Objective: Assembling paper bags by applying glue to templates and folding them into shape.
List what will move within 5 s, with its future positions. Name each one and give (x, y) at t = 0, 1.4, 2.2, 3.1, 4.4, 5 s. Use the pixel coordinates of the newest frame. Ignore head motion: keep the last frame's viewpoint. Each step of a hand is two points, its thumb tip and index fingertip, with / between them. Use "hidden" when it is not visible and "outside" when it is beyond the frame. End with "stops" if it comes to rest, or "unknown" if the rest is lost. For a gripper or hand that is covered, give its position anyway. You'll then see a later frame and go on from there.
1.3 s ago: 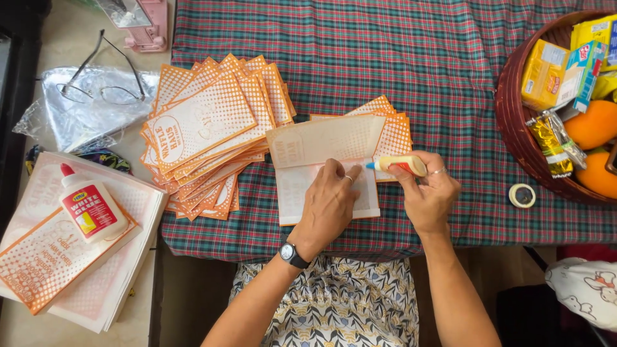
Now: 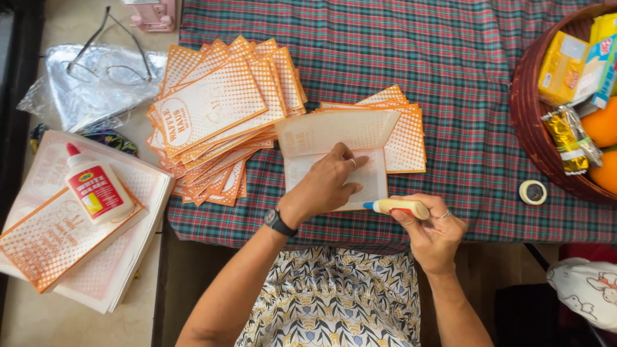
small glue bottle with blue tip: (398, 207) (459, 167) (465, 174) stops
orange and white paper bag template: (335, 160) (339, 168) (334, 174) (335, 173) stops
left hand: (360, 188)/(362, 163) (322, 191)/(315, 172) (303, 211)/(309, 202) (308, 204)/(305, 186) (286, 195)/(306, 177) (294, 201)/(303, 196)
right hand: (395, 209)/(406, 199) (470, 152)/(469, 146) (375, 203)/(369, 200) (374, 202)/(371, 196) (381, 203)/(375, 197) (381, 202)/(375, 198)

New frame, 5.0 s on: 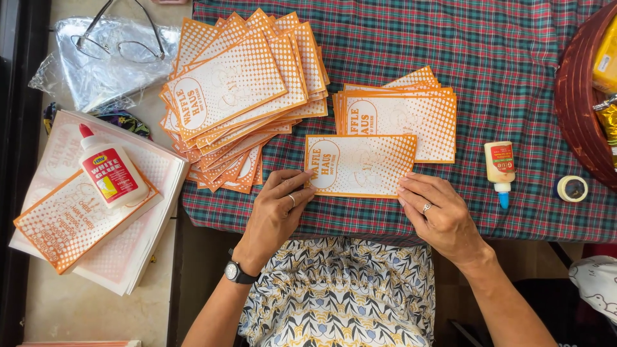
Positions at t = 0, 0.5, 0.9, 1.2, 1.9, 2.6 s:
orange and white paper bag template: (360, 166) (359, 165) (357, 165) (347, 164) (349, 163) (351, 166)
left hand: (308, 192)/(317, 188) (320, 193)/(313, 193) (316, 189)/(311, 198) (389, 171)/(389, 147) (349, 178)/(372, 150) (334, 188)/(301, 143)
right hand: (400, 196)/(394, 192) (400, 187)/(400, 177) (396, 190)/(404, 143) (402, 195)/(399, 139) stops

